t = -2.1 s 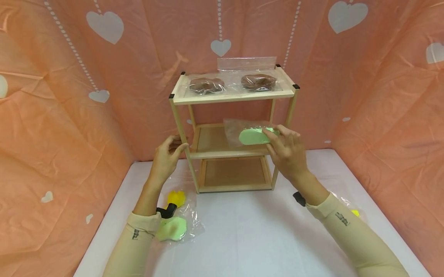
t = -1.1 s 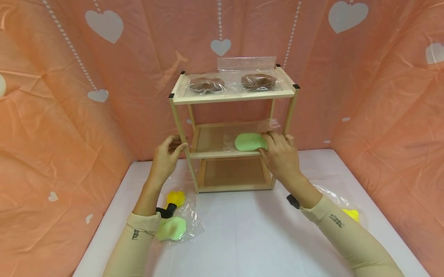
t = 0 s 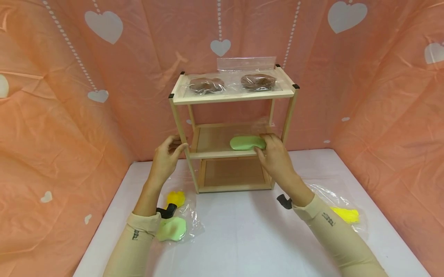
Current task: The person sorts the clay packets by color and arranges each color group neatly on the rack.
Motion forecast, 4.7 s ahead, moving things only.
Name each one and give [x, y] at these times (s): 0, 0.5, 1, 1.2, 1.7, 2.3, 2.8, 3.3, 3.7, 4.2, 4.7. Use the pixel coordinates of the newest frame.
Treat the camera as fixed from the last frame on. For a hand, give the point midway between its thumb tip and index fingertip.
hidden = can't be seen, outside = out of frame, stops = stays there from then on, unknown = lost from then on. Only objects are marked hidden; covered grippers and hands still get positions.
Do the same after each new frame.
left hand: [184, 141] [184, 142] [184, 142] [184, 141] [184, 141] [184, 143] [183, 150] [178, 166] [172, 184] [166, 209] [163, 229]
right hand: [255, 142] [255, 141] [255, 141] [256, 142] [261, 145] [276, 151] [281, 151] [279, 147] stops

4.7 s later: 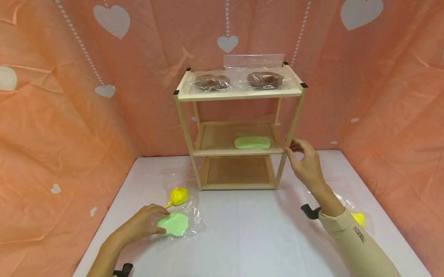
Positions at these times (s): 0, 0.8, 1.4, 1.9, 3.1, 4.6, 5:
rounded green clay packet: [173, 225] [177, 224] [191, 225] [202, 224] [215, 198] [221, 144] [222, 140]
left hand: [166, 225] [170, 228] [184, 228] [193, 223] [205, 196] [209, 141] [211, 137]

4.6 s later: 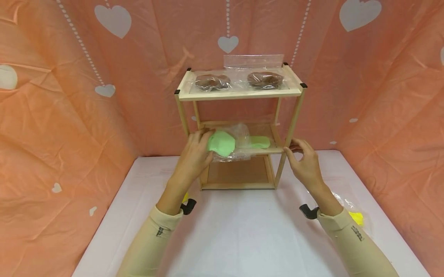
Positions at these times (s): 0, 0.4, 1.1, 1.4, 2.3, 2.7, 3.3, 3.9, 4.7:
left hand: [210, 141] [211, 137] [213, 139] [215, 141] [215, 144] [214, 141] [214, 140] [211, 149] [181, 174]

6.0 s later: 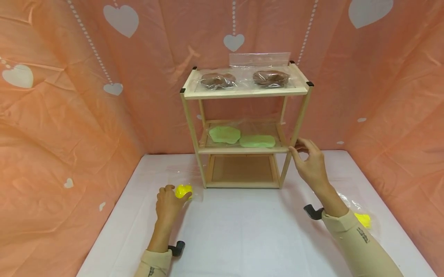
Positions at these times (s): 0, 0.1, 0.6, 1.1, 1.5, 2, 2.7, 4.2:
small round yellow clay packet: [183, 192] [183, 191] [184, 191] [183, 191] [182, 191] [179, 191] [180, 197] [224, 187]
left hand: [178, 192] [178, 193] [179, 193] [178, 194] [177, 194] [175, 193] [174, 200] [219, 190]

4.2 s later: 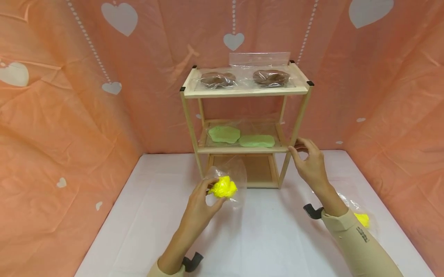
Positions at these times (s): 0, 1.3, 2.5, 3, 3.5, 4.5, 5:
small round yellow clay packet: [224, 187] [221, 175] stops
left hand: [219, 190] [217, 177] [218, 177] [216, 178] [208, 175] [196, 159] [198, 159]
right hand: [288, 144] [288, 144] [288, 144] [288, 147] [294, 154] [318, 172] [336, 192]

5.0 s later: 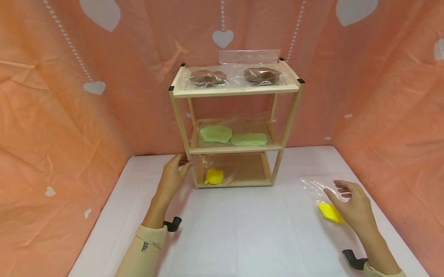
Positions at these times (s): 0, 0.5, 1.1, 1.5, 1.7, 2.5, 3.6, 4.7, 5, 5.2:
long yellow clay packet: [332, 213] [335, 211] [337, 211] [336, 212] [336, 212] [328, 207] [309, 218] [261, 198] [258, 192] [259, 190]
right hand: [327, 187] [332, 203] [339, 210] [339, 214] [338, 214] [331, 211] [308, 222] [262, 201] [258, 193] [259, 192]

